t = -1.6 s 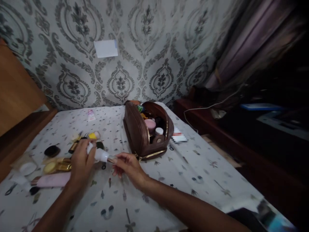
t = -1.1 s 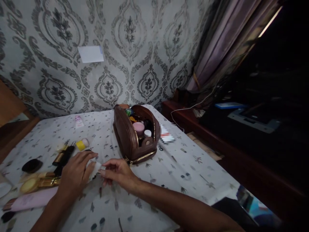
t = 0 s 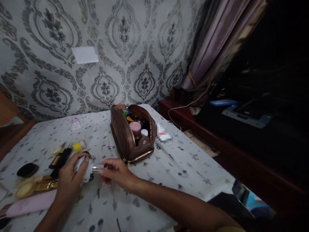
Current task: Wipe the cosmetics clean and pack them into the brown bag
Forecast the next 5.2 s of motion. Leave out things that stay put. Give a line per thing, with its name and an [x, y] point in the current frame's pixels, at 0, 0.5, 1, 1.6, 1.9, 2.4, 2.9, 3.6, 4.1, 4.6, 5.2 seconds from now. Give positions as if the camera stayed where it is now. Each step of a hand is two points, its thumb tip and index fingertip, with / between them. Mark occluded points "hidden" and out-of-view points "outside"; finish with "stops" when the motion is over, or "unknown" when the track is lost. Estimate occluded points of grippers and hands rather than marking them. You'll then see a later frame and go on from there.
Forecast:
white tube with silver cap: [91, 168] [91, 169] [90, 179] [97, 168] [95, 171] [93, 166] [91, 167] [90, 164] [96, 164] [99, 163] [94, 186]
crumpled white wipe: [84, 167] [83, 168] [76, 165] [91, 168] [87, 167] [83, 165] [80, 164] [75, 161] [81, 164] [95, 167] [82, 167]
left hand: [89, 158]/[88, 158] [88, 157]/[89, 159] [70, 158]/[75, 151] [97, 167]/[100, 159] [96, 162]/[94, 168] [90, 159]/[89, 161] [91, 155]/[90, 163] [84, 154]/[83, 157] [85, 154]/[87, 159] [101, 167]/[94, 150] [88, 158]/[86, 169]
right hand: [97, 171]/[95, 169] [99, 168]/[94, 171] [91, 180]/[90, 177] [100, 166]/[99, 169] [94, 178]/[92, 168] [102, 161]/[101, 166] [96, 169]/[96, 165] [100, 160]/[102, 157] [100, 160]/[103, 154] [97, 166]/[100, 161] [84, 193]/[90, 180]

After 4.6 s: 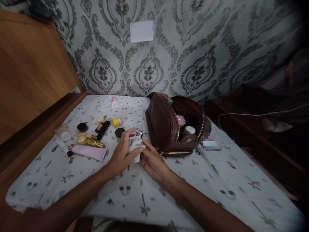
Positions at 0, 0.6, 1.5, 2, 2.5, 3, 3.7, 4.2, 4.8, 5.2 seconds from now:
white tube with silver cap: [138, 143] [133, 160] [131, 153] [132, 148] [131, 149] [138, 144] [141, 152] [223, 80] [175, 87] [171, 93]
crumpled white wipe: [135, 145] [125, 140] [120, 135] [123, 142] [123, 138] [128, 147] [125, 143] [169, 123] [163, 128] [164, 128]
left hand: [140, 147]/[135, 130] [131, 135]/[127, 143] [128, 133]/[130, 138] [126, 132]/[138, 139] [132, 135]/[131, 142] [137, 139]/[137, 146] [136, 137]/[134, 141] [155, 122]/[182, 116] [151, 124]/[171, 116] [152, 124]/[172, 116]
right hand: [138, 145]/[138, 141] [127, 162]/[129, 154] [132, 153]/[129, 146] [137, 149]/[131, 148] [133, 151]/[130, 149] [140, 143]/[135, 143] [145, 152]/[144, 149] [238, 78]/[233, 76] [179, 83]/[175, 81] [173, 88]/[172, 88]

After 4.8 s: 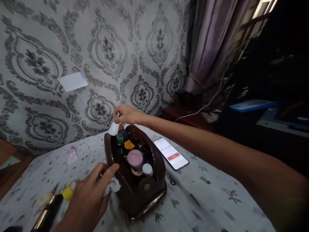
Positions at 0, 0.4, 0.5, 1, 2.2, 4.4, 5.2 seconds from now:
crumpled white wipe: [113, 187] [112, 188] [112, 188] [113, 189] [115, 190] outside outside
left hand: [97, 189]/[117, 165] [98, 189]/[117, 166] [98, 189]/[117, 166] [97, 190]/[117, 166] [100, 192]/[120, 162] outside outside
right hand: [116, 121]/[114, 120] [115, 126]/[115, 126] [115, 127]/[115, 127] [115, 134]/[112, 133] [116, 126]/[113, 126] unknown

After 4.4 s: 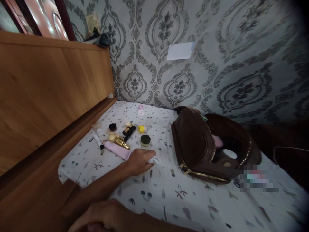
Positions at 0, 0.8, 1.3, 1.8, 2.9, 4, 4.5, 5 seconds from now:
pink tube with silver cap: [117, 150] [121, 150] [154, 164] [166, 176] [175, 168] [162, 165] [171, 158] [170, 163]
crumpled white wipe: [154, 160] [118, 153] [148, 156] [157, 142] [155, 148] [149, 150] [155, 170] [150, 181]
left hand: [152, 160]/[154, 159] [121, 156]/[118, 149] [153, 153]/[149, 145] [162, 142]/[157, 144] [161, 145]/[163, 142] [154, 142]/[152, 140] [162, 165]/[159, 153] [155, 165]/[150, 169]
right hand: [91, 217]/[74, 221] [143, 164]/[140, 159] [157, 158]/[146, 148] [157, 159]/[145, 155] [164, 155]/[155, 149] [159, 155]/[157, 150] [167, 151]/[164, 146] [170, 149]/[165, 147]

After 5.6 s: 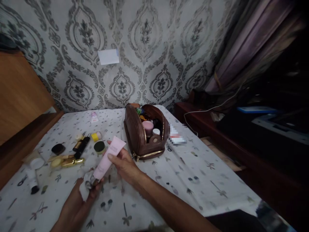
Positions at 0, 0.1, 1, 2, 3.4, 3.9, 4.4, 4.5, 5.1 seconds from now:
pink tube with silver cap: [107, 160] [107, 160] [102, 158] [130, 157] [125, 158] [119, 151] [122, 160] [122, 162] [118, 153]
crumpled white wipe: [88, 188] [85, 187] [89, 176] [114, 168] [128, 156] [129, 169] [122, 152] [117, 146] [124, 168]
right hand: [108, 155]/[107, 144] [109, 153]/[109, 141] [108, 153]/[106, 151] [131, 169]/[134, 146] [119, 154]/[120, 144] [122, 150]/[118, 143] [119, 149]/[118, 150] [119, 150]/[117, 150] [120, 146]/[117, 151]

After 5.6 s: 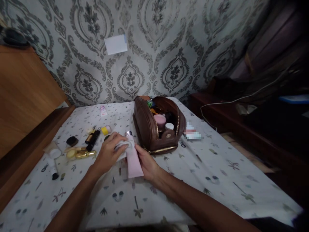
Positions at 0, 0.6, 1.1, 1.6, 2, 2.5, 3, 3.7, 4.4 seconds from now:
pink tube with silver cap: [133, 157] [133, 153] [182, 137] [224, 106] [185, 95] [163, 101] [155, 105] [152, 107] [153, 107]
crumpled white wipe: [124, 146] [126, 166] [154, 161] hidden hidden hidden hidden hidden hidden
left hand: [126, 144]/[129, 142] [129, 150]/[129, 144] [160, 137]/[152, 130] [161, 135]/[162, 126] [159, 133]/[164, 126] [158, 133]/[164, 124] [159, 133]/[164, 125] [157, 133]/[164, 124] [156, 138]/[160, 127]
right hand: [131, 139]/[125, 144] [132, 161]/[131, 160] [245, 145]/[206, 128] [237, 103]/[234, 97] [185, 95]/[186, 90] [162, 103]/[164, 98] [158, 107]/[153, 103] [155, 107]/[151, 101] [155, 105]/[153, 100]

